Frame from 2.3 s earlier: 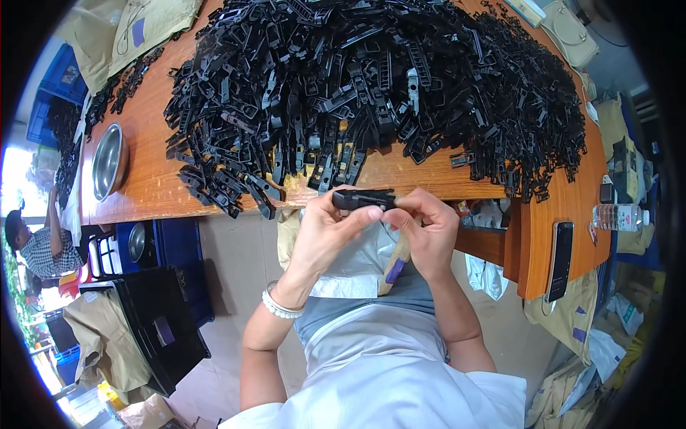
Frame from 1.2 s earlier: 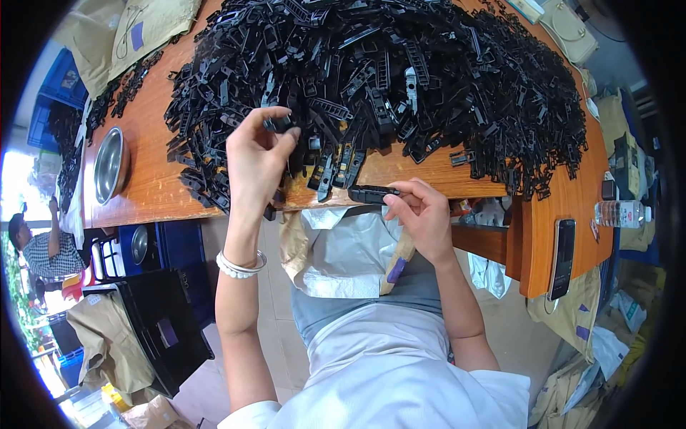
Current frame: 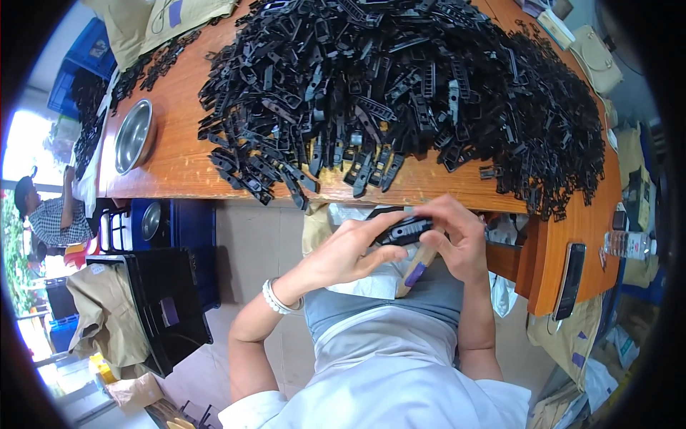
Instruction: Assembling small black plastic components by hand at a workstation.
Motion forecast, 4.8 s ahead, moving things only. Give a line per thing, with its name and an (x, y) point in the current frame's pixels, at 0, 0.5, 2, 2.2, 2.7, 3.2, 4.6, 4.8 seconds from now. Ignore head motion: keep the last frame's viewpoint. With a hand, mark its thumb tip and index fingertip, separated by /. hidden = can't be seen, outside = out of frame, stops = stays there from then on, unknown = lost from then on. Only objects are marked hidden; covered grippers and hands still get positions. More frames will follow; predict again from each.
black plastic clip housing: hidden hidden (408, 197) (409, 198) (418, 217) (412, 216) (397, 191) (399, 197)
left hand: (404, 252)/(406, 212) (299, 70)/(296, 69) (401, 212)/(405, 164) (402, 216)/(403, 176) (413, 236)/(415, 200) (407, 231)/(411, 199) (404, 186)/(399, 206) (413, 202)/(407, 204)
right hand: (418, 235)/(419, 213) (422, 240)/(415, 236) (418, 221)/(427, 207) (424, 224)/(435, 211) (434, 235)/(438, 227) (428, 228)/(428, 219) (417, 202)/(420, 199) (419, 205)/(412, 195)

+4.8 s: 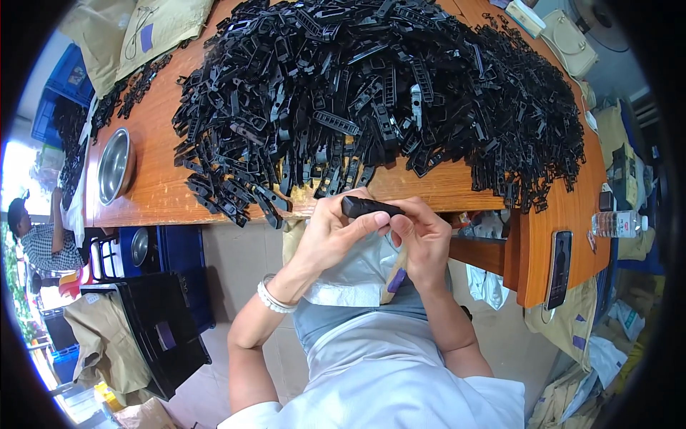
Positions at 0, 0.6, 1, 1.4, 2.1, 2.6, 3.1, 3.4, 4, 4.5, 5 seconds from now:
black plastic clip housing: (371, 208) (387, 201) (383, 214) (382, 224) hidden hidden hidden hidden hidden hidden hidden
black plastic lever piece: hidden (325, 126) (380, 193) (376, 216) hidden hidden hidden hidden hidden hidden hidden
black plastic clip housing: hidden hidden hidden hidden hidden (339, 171) (383, 229) (380, 231) (427, 202) (390, 224) (387, 230)
small black plastic buckle: hidden hidden hidden hidden hidden (473, 163) (402, 221) hidden hidden hidden hidden
long black plastic strip: hidden hidden hidden hidden hidden hidden hidden hidden (375, 180) (391, 210) hidden
left hand: (383, 212)/(380, 214) (328, 125)/(329, 117) (375, 224)/(378, 187) (373, 243)/(380, 205) (261, 102)/(262, 98) (353, 177)/(338, 139) (369, 213)/(393, 206) (374, 218)/(391, 214) (367, 192)/(364, 188) (366, 225)/(383, 211) (401, 237)/(396, 239)
right hand: (391, 215)/(385, 204) (404, 205)/(398, 198) (398, 221)/(401, 204) (394, 227)/(395, 203) (403, 236)/(397, 229) (469, 159)/(475, 154) (411, 240)/(405, 231) (395, 248)/(393, 235) (434, 215)/(435, 204) (413, 220)/(409, 220) (407, 236)/(406, 217)

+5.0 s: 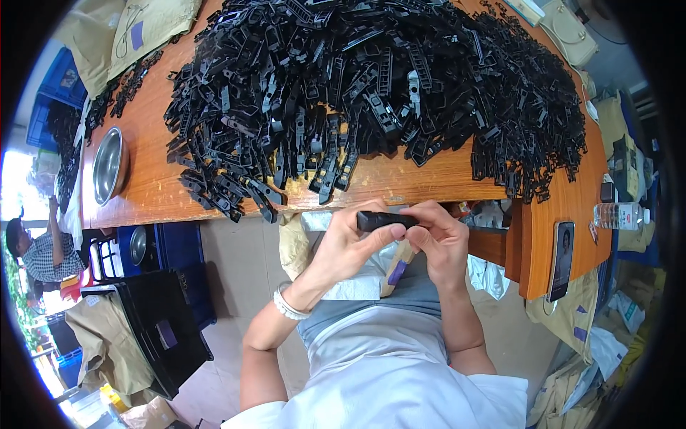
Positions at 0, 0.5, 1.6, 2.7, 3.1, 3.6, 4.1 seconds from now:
black plastic clip housing: (386, 221) (399, 204) (377, 225) (385, 237) (374, 235) hidden hidden
black plastic lever piece: hidden hidden (382, 206) (385, 229) hidden hidden hidden
left hand: (401, 229)/(396, 230) (335, 86)/(323, 91) (384, 239)/(375, 203) (379, 255)/(379, 220) (291, 137)/(294, 130) (249, 51)/(248, 47) (276, 39)/(263, 47)
right hand: (407, 228)/(406, 207) (416, 213)/(413, 201) (394, 234)/(398, 215) (395, 236)/(398, 213) (395, 235)/(387, 225) (406, 241)/(399, 237) (457, 212)/(454, 206)

